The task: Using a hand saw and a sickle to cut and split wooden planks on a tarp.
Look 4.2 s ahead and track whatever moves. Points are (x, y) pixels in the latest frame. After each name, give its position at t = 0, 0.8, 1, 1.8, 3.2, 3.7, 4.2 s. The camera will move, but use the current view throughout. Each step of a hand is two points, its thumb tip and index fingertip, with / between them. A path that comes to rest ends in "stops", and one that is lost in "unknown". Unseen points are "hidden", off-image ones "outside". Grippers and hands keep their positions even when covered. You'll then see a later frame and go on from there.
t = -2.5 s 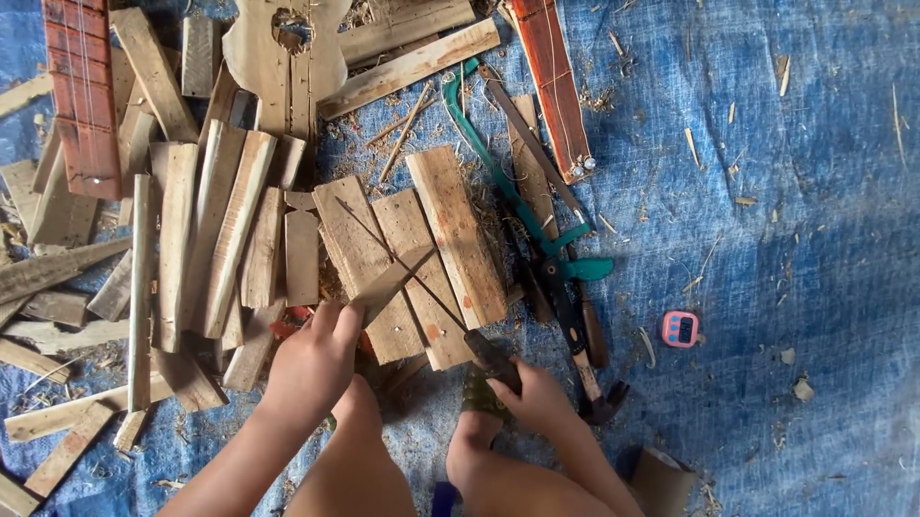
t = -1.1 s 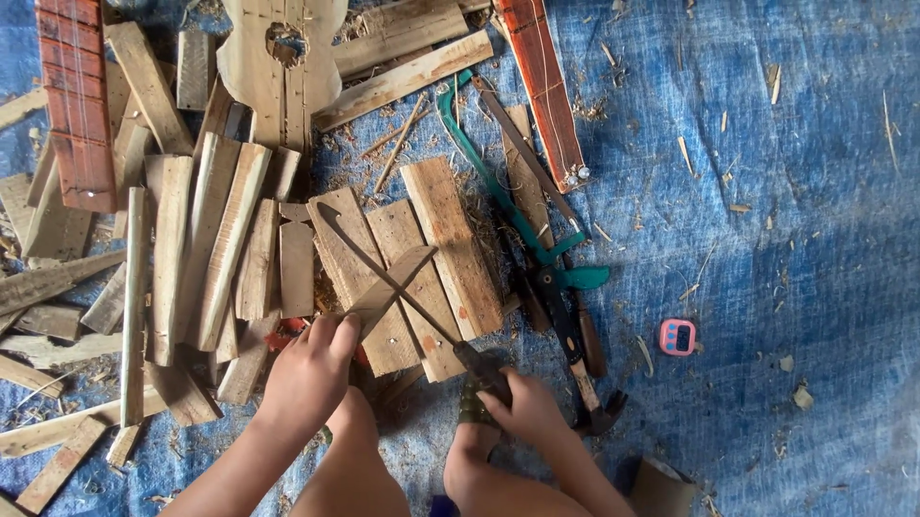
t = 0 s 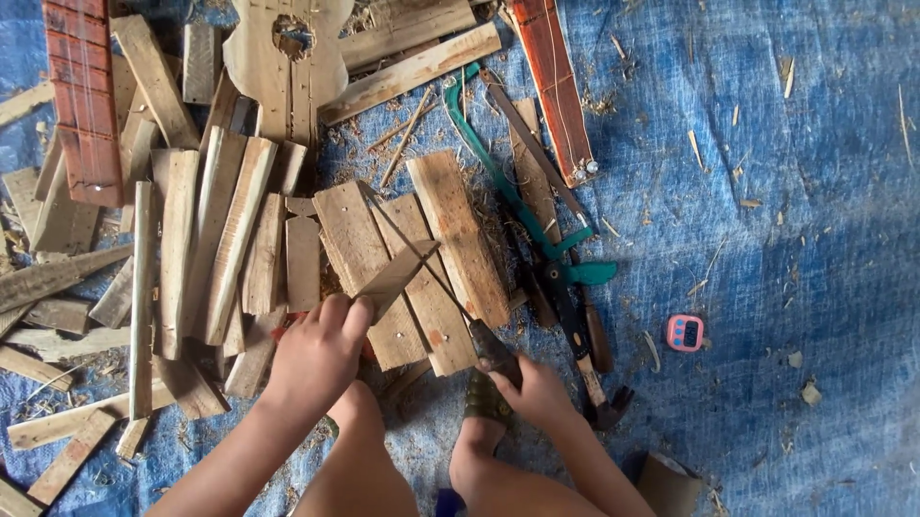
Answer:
long-handled curved sickle: (466, 314) (466, 311) (457, 334) (446, 319) hidden hidden (477, 290)
long pale wooden strip with fret notches: (142, 299) (142, 299) (142, 299) (142, 299) (115, 280) (115, 296) (130, 294)
short flat brown plank: (385, 287) (388, 291) (384, 291) (365, 293) (240, 247) stops
left hand: (346, 321)/(354, 304) (359, 329)/(362, 313) (347, 332)/(353, 313) (337, 330)/(335, 307) (189, 353)/(126, 344) (133, 357)/(169, 354) (178, 367)/(200, 369)
right hand: (500, 379)/(509, 374) (495, 369)/(514, 350) (489, 392)/(503, 384) (480, 380)/(493, 361) unknown

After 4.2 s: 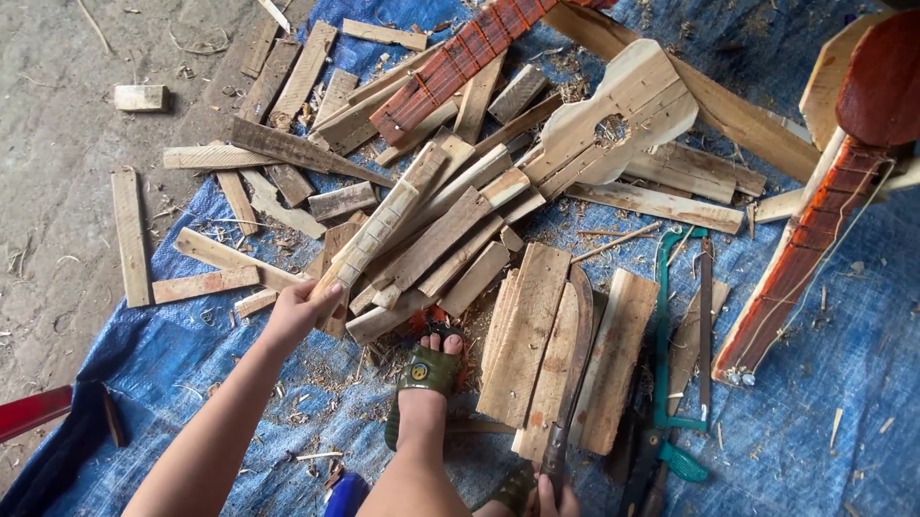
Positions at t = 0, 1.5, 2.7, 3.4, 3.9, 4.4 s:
long-handled curved sickle: (563, 414) (607, 469) (694, 498) stops
green hacksaw: (676, 346) (676, 346) (676, 346) (676, 346) (737, 395) (637, 327)
long pale wooden strip with fret notches: (379, 225) (570, 356) (579, 350) (581, 353) (570, 347) (569, 346)
left hand: (338, 288)/(342, 300) (471, 372)/(462, 377) (493, 365)/(493, 323) (492, 354)/(494, 322) (482, 352)/(483, 319) (489, 353)/(496, 320)
right hand: (543, 481)/(538, 478) outside/(555, 514) (640, 515)/outside (630, 476)/(640, 457) (715, 499)/outside (610, 465)/(594, 480)

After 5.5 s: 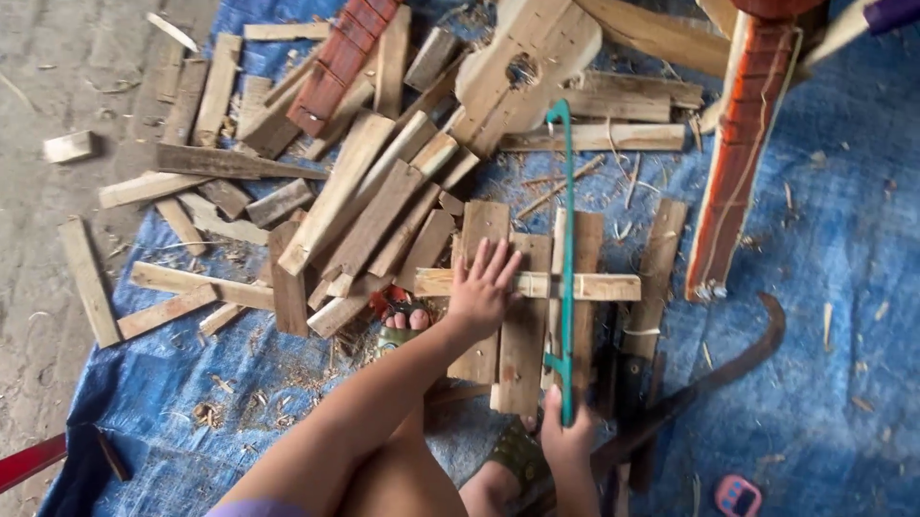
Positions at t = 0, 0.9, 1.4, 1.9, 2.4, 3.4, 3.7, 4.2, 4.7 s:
green hacksaw: (566, 266) (566, 288) (555, 287) (567, 293) (615, 246) (575, 229) (572, 228) (565, 244) (566, 246)
right hand: (552, 393)/(551, 394) (562, 437)/(549, 437) (545, 429)/(543, 426) (565, 448)/(557, 459) (596, 423)/(584, 426) (574, 354)/(559, 377) (573, 353)/(557, 376) (569, 375)/(557, 400) (569, 381)/(560, 395)

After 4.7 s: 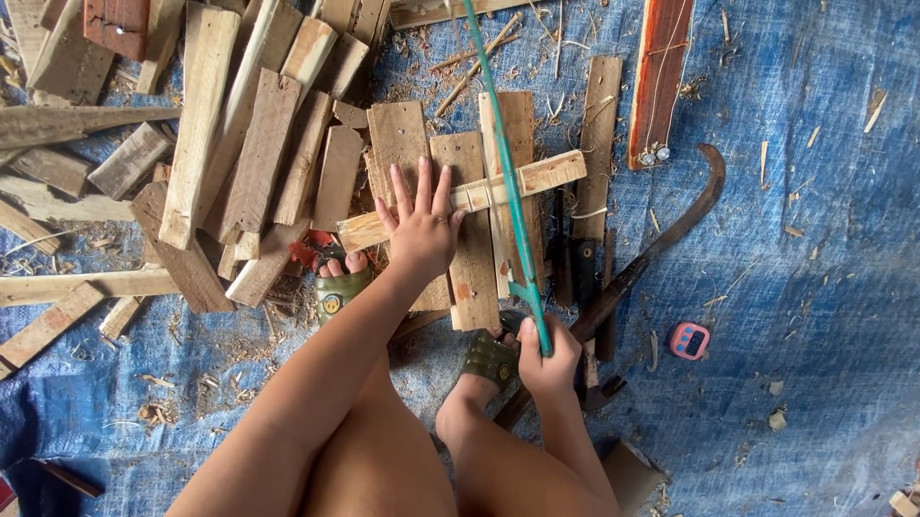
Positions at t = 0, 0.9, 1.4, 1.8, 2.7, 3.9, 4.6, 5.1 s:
green hacksaw: (509, 175) (507, 157) (506, 154) (508, 155) (505, 158) (510, 166) (504, 158) (500, 160)
right hand: (532, 319)/(525, 333) (529, 295)/(520, 315) (528, 292)/(520, 315) (530, 289)/(522, 311) (528, 291)/(520, 312) (534, 300)/(528, 315) (526, 289)/(524, 300) (525, 289)/(520, 304)

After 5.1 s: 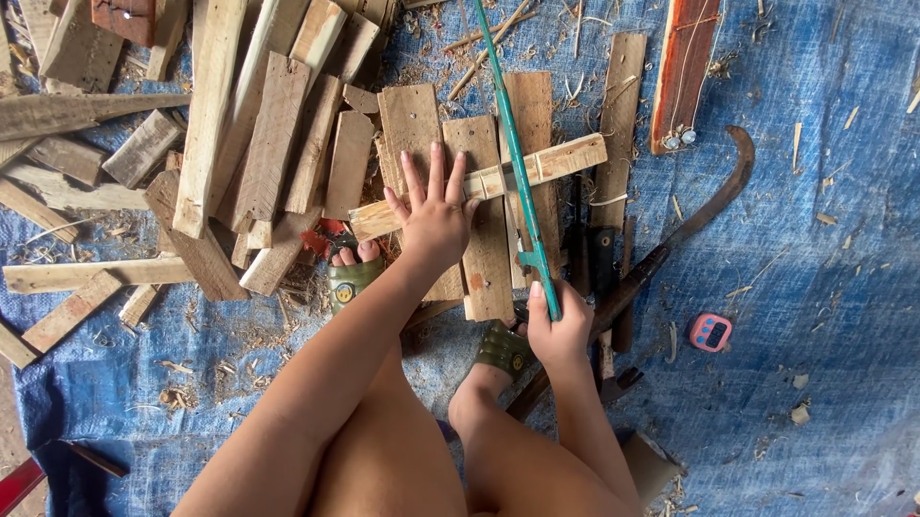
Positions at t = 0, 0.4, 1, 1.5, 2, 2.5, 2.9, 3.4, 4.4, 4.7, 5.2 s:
green hacksaw: (516, 146) (517, 147) (517, 148) (516, 150) (515, 155) (520, 169) (518, 169) (518, 165) (515, 183) (651, 148) (627, 156)
long pale wooden strip with fret notches: (479, 185) (478, 186) (478, 187) (478, 187) (481, 185) (480, 185) (479, 186) (482, 187) (469, 214) (420, 199) (370, 190)
left hand: (477, 198)/(461, 154) (476, 198)/(460, 155) (476, 198)/(460, 155) (476, 198)/(461, 155) (477, 195)/(460, 152) (478, 193)/(459, 148) (478, 195)/(461, 151) (481, 197)/(464, 153) (448, 233)/(440, 188) (397, 228)/(383, 193) (359, 235)/(336, 188)
right hand: (539, 283)/(534, 297) (542, 283)/(535, 296) (540, 282)/(536, 296) (540, 282)/(535, 297) (538, 280)/(534, 300) (546, 293)/(538, 309) (542, 297)/(536, 312) (544, 300)/(536, 318) (566, 348)/(555, 351) (602, 342)/(588, 345) (630, 280)/(632, 293)

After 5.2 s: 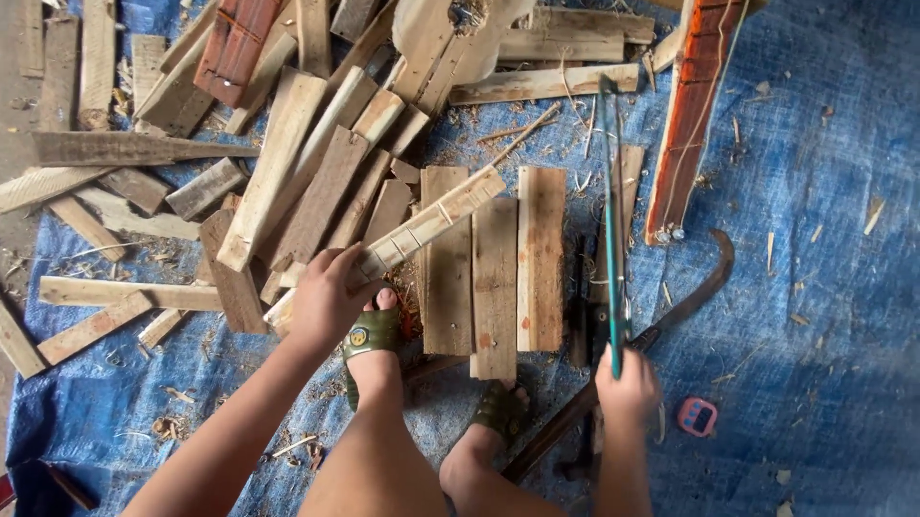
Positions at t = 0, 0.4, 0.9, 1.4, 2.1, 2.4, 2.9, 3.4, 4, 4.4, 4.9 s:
long-handled curved sickle: (661, 326) (661, 326) (663, 318) (695, 358) (553, 314) (569, 307) (604, 270) (592, 243) (595, 250) (586, 242) (598, 237)
green hacksaw: (612, 230) (601, 213) (606, 196) stops
long pale wooden strip with fret notches: (391, 248) (460, 276) (476, 279) (466, 289) (490, 264) (514, 248) (524, 217) (530, 196) stops
left hand: (377, 287)/(361, 245) (443, 301)/(441, 261) (443, 298)/(436, 261) (413, 335)/(392, 311) (447, 290)/(412, 286) (477, 282)/(438, 261) (479, 238)/(445, 223) (493, 221)/(492, 181) (478, 220)/(497, 191) (466, 220)/(497, 191) (464, 223)/(498, 189)
right hand: (616, 344)/(618, 356) (571, 337)/(588, 320) (605, 340)/(622, 354) (621, 382)/(642, 383) (541, 355)/(539, 357) (553, 346)/(546, 351) (575, 304)/(558, 317) (569, 276)/(554, 294) (576, 284)/(568, 305) (568, 275)/(561, 295) (579, 274)/(570, 291)

